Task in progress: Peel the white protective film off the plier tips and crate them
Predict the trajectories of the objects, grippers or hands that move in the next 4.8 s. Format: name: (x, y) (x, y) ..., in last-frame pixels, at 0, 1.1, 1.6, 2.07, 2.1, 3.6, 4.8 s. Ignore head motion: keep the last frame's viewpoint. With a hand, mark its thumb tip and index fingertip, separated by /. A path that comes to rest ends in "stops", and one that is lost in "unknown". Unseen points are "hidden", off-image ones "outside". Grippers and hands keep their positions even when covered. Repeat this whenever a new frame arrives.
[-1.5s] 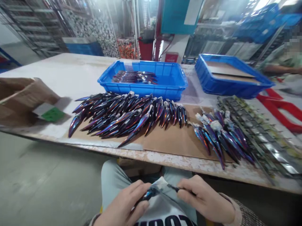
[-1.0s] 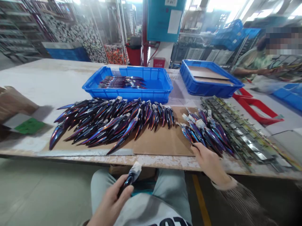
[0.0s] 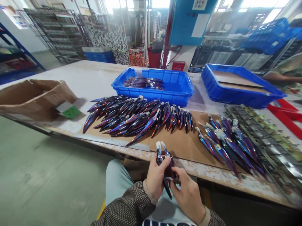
small metal blade tool: hidden (168, 183) (173, 190) (174, 191) (174, 192) hidden (167, 179)
iridescent lure with taped tip: (162, 168) (150, 176) (150, 190) (140, 202) (139, 202) (131, 108) hidden
iridescent lure with taped tip: (170, 163) (157, 176) (160, 183) (154, 192) (154, 192) (136, 106) hidden
iridescent lure with taped tip: (207, 144) (207, 144) (207, 144) (207, 144) (207, 144) (204, 140) (158, 169)
left hand: (172, 157)/(167, 155) (163, 180)/(161, 177) (161, 197)/(162, 190) (151, 209)/(157, 203) (149, 209)/(155, 203) (138, 108)/(135, 103) (162, 171)/(166, 172)
right hand: (172, 179)/(171, 171) (168, 185)/(166, 201) (170, 192)/(170, 210) (171, 198)/(183, 215) (173, 197)/(185, 213) (206, 144)/(206, 139) (168, 182)/(165, 195)

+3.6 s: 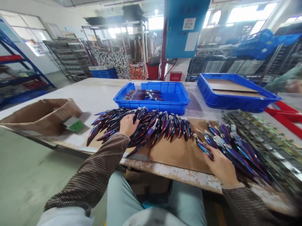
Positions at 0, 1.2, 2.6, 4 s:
small metal blade tool: hidden (167, 190) (174, 194) hidden
iridescent lure with taped tip: (204, 148) (158, 180) (153, 199) (161, 180)
iridescent lure with taped tip: (222, 167) (222, 167) (222, 167) (173, 172)
left hand: (138, 120)/(136, 115) (161, 181)/(166, 182) (155, 215)/(163, 198) (167, 167)/(166, 165)
right hand: (206, 152)/(206, 147) (167, 193)/(166, 208) (172, 198)/(181, 217) (178, 182)/(177, 171)

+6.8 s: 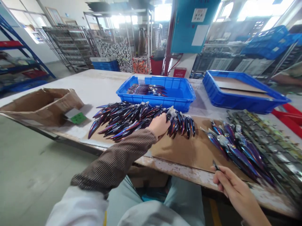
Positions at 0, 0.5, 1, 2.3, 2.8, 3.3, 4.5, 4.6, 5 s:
small metal blade tool: (217, 167) (233, 162) hidden (173, 185) (171, 186) (174, 190) (232, 163) (233, 161) (230, 157)
iridescent lure with taped tip: (167, 119) (166, 110) hidden hidden hidden hidden hidden hidden hidden
iridescent lure with taped tip: (171, 117) (171, 110) hidden hidden hidden hidden hidden hidden hidden
iridescent lure with taped tip: (216, 143) (216, 143) (210, 138) (164, 173) (162, 174) (163, 181) (151, 182) (152, 182) (154, 186)
left hand: (168, 122)/(166, 120) (176, 110)/(172, 105) (170, 130)/(170, 125) (164, 172)/(168, 173) (163, 176)/(167, 170) (164, 186)/(168, 177) (161, 180)/(160, 178) (164, 181)/(160, 181) (165, 181)/(163, 181)
right hand: (217, 173)/(212, 170) (229, 159)/(228, 156) (211, 142)/(212, 140) (173, 185)/(168, 193) (171, 185)/(167, 196) (174, 190)/(168, 201) (226, 161)/(228, 161) (230, 160)/(232, 159) (228, 157)/(231, 157)

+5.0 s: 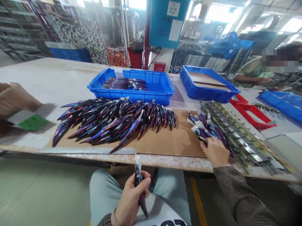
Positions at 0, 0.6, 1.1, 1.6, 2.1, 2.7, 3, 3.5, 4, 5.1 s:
small metal blade tool: (204, 142) (184, 158) (157, 182) (153, 187) (153, 191) (159, 188) (162, 190) (201, 148) hidden (168, 167)
iridescent lure with taped tip: (140, 185) (143, 173) (132, 183) (132, 182) (133, 188) (134, 207) (131, 212) (146, 145) (160, 104) (162, 117)
iridescent lure with taped tip: (202, 136) (144, 169) (130, 186) (132, 182) (138, 183) (142, 193) (142, 199) (152, 145) (164, 103) (166, 115)
iridescent lure with taped tip: hidden (209, 139) (209, 139) (209, 139) (209, 139) (209, 139) (209, 139) (209, 139) (208, 134) (143, 154)
left hand: (151, 177)/(149, 177) (152, 165)/(152, 160) (142, 178)/(145, 173) (143, 182)/(144, 181) (144, 188)/(145, 186) (144, 208)/(147, 206) (142, 215)/(147, 207) (155, 143)/(153, 142) (169, 104)/(164, 101) (147, 155)/(151, 157)
right hand: (203, 142)/(204, 142) (153, 178)/(152, 169) (155, 183)/(152, 195) (152, 187)/(151, 203) (152, 193)/(152, 210) (157, 190)/(161, 207) (160, 194)/(173, 207) (202, 152)/(197, 154) (210, 138)/(211, 136) (166, 173)/(163, 172)

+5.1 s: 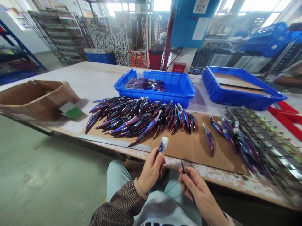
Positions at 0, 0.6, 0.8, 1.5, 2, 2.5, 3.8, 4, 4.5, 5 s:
small metal blade tool: (184, 169) (170, 177) (171, 179) (180, 184) (233, 157) hidden (175, 178) (174, 178) (176, 185) (173, 186)
iridescent lure with taped tip: (160, 151) (163, 165) (163, 167) (165, 183) (144, 171) (156, 173) (157, 173) (155, 172) (155, 179) (152, 182)
iridescent lure with taped tip: (209, 141) (209, 141) (209, 141) (209, 141) (209, 141) (212, 138) (164, 171) (164, 171) (166, 175) (163, 178)
left hand: (164, 153)/(167, 156) (165, 167)/(169, 168) (165, 170)/(168, 165) (166, 191)/(170, 178) (147, 178)/(150, 176) (167, 164)/(164, 162) (165, 170)/(167, 167) (165, 172)/(166, 169) (165, 184)/(166, 180) (162, 189)/(163, 185)
right hand: (182, 174)/(178, 174) (172, 179)/(167, 188) (172, 180)/(168, 190) (180, 185)/(172, 194) (225, 158)/(217, 162) (209, 142)/(213, 139) (174, 180)/(170, 189) (174, 179)/(170, 191) (176, 189)/(172, 204) (174, 189)/(169, 201)

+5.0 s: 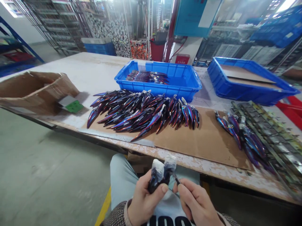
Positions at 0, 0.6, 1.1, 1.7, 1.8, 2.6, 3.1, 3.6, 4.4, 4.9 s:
small metal blade tool: (177, 181) (181, 181) (188, 178) (226, 156) (229, 156) hidden hidden (179, 173) (176, 176) (187, 178)
iridescent lure with taped tip: (156, 178) (154, 187) (152, 190) (158, 100) (165, 94) hidden hidden hidden hidden hidden
iridescent lure with taped tip: (168, 173) (168, 178) (168, 181) (163, 98) (169, 94) hidden hidden hidden hidden hidden
iridescent lure with taped tip: (249, 153) (249, 153) (249, 153) (249, 153) (249, 153) (251, 140) (192, 150) (168, 158) (168, 164) (172, 178)
left hand: (167, 184)/(167, 180) (165, 194)/(165, 191) (160, 200)/(160, 199) (163, 103)/(160, 103) (169, 97)/(165, 96) (168, 97)/(164, 91) (195, 146)/(191, 143) (171, 160)/(173, 166) (170, 169)/(172, 163) (173, 187)/(177, 172)
right hand: (178, 184)/(173, 196) (182, 183)/(178, 197) (199, 172)/(203, 188) (227, 160)/(218, 161) (232, 162)/(223, 162) (249, 140)/(252, 141) (197, 157)/(195, 152) (183, 175)/(177, 181) (179, 178)/(172, 186) (188, 181)/(179, 185)

